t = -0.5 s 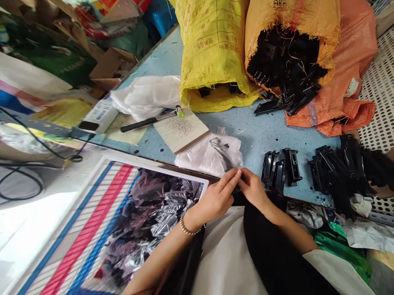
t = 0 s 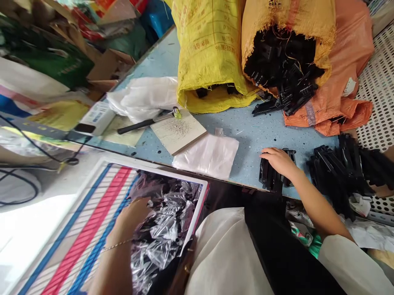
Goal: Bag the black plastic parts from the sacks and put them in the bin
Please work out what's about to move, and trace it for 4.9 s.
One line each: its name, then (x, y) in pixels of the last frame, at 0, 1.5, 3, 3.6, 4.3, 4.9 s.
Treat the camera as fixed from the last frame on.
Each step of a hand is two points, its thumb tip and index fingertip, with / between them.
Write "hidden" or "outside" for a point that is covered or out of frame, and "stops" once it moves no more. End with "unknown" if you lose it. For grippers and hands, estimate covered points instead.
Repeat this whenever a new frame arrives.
black plastic part: (265, 170) (237, 165) hidden hidden hidden hidden
black plastic part: (277, 180) (277, 180) (276, 179) (261, 180) (235, 167) (233, 166)
right hand: (271, 157)/(261, 158) (244, 173)/(236, 173) (282, 166)/(272, 166) (270, 176)/(264, 171) (245, 178)/(239, 180) (240, 176)/(233, 178)

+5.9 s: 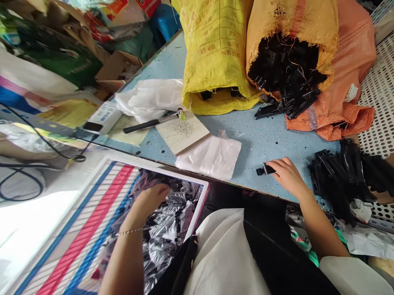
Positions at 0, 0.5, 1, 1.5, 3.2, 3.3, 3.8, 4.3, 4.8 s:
black plastic part: (270, 169) (271, 167) (256, 167) (237, 163) hidden hidden hidden hidden hidden
black plastic part: (269, 111) (269, 111) (269, 111) (269, 111) (269, 111) (269, 111) (276, 113) (283, 166) (279, 163)
left hand: (172, 189)/(169, 192) (228, 157)/(226, 160) (220, 158)/(228, 157) (222, 162)/(231, 149) (202, 194)/(201, 191) (219, 187)/(224, 185) (270, 123)/(268, 117) (283, 170)/(278, 172) (282, 159)/(276, 165)
right hand: (274, 171)/(264, 163) (276, 176)/(277, 171) (260, 178)/(254, 180) (244, 172)/(240, 173) (255, 172)/(253, 172) (258, 165)/(258, 165) (271, 157)/(269, 155) (306, 152)/(291, 146) (292, 153)/(282, 161)

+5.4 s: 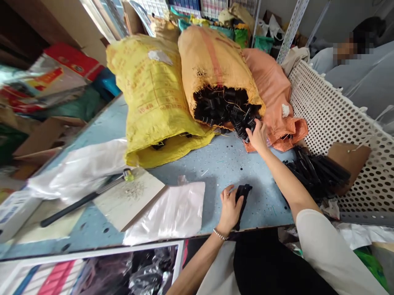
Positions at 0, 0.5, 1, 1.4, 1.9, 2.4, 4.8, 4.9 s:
black plastic part: (241, 203) (235, 197) stops
black plastic part: (249, 129) (225, 164) (222, 186) (213, 187) (230, 201) stops
black plastic part: hidden hidden hidden hidden (249, 132) (248, 144) (216, 192) (218, 197)
left hand: (239, 195)/(237, 188) (225, 162)/(232, 161) (230, 178)/(230, 182) (223, 179)/(218, 178) (226, 194)/(221, 180) (227, 180)/(224, 171) (213, 186)/(221, 185) (218, 203)/(210, 183)
right hand: (247, 130)/(251, 125) (246, 184)/(244, 169) (234, 174)/(236, 185) (226, 201)/(231, 207) (253, 134)/(255, 132) (247, 143)/(243, 142) (221, 220)/(233, 224) (226, 205)/(232, 223)

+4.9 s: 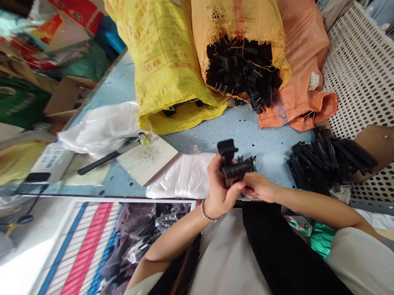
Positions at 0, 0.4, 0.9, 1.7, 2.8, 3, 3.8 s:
black plastic part: (233, 166) (223, 159) (234, 177) hidden (245, 173) stops
black plastic part: hidden hidden (265, 96) (251, 169) (231, 173) stops
black plastic part: hidden hidden hidden hidden (256, 97) (259, 103) (263, 126)
left hand: (234, 172)/(225, 152) (228, 159)/(226, 152) (233, 168)/(228, 160) (253, 163)/(259, 167) (227, 167)/(222, 158) (231, 169)/(227, 156) (236, 162)/(239, 156)
right hand: (239, 176)/(243, 193) (238, 180)/(238, 192) (267, 101)/(271, 101) (255, 155)/(256, 148) (253, 107)/(258, 102) (266, 106)/(264, 104) (263, 138)/(263, 132)

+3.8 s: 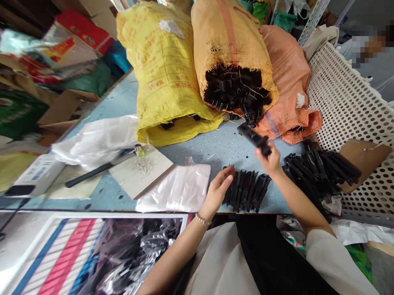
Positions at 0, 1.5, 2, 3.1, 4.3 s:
black plastic part: (255, 139) (230, 191) (236, 189) (218, 200) (207, 196)
left hand: (229, 174)/(232, 167) (228, 182)/(235, 185) (235, 181)/(241, 185) (197, 194)/(206, 195) (172, 197)/(184, 185)
right hand: (255, 151)/(255, 145) (226, 221)/(231, 210) (235, 211)/(238, 209) (227, 208)/(224, 194) (215, 196)/(203, 210)

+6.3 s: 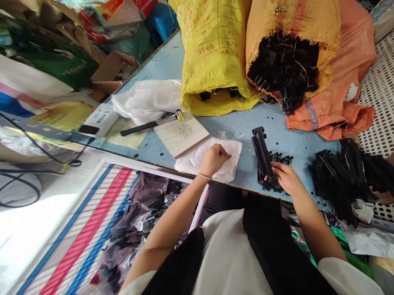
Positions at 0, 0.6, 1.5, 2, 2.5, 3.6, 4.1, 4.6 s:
black plastic part: (264, 177) (264, 177) (264, 177) (264, 177) (264, 173) (243, 171) (162, 211) hidden
black plastic part: (262, 154) (239, 169) (241, 169) (213, 178) hidden hidden hidden hidden
small clear plastic bag: (224, 157) (221, 156) (230, 151) (209, 166) hidden hidden hidden hidden
small clear plastic bag: hidden hidden hidden hidden hidden (227, 159) (158, 195) hidden
left hand: (228, 155)/(225, 157) (214, 154)/(220, 150) (215, 183)/(219, 170) (213, 204)/(222, 191) unknown
right hand: (269, 168)/(265, 166) (249, 180)/(241, 182) (242, 181)/(233, 184) (227, 192)/(221, 181) (268, 157)/(257, 157) (247, 177)/(242, 181) (273, 172)/(261, 164) (280, 161)/(266, 163)

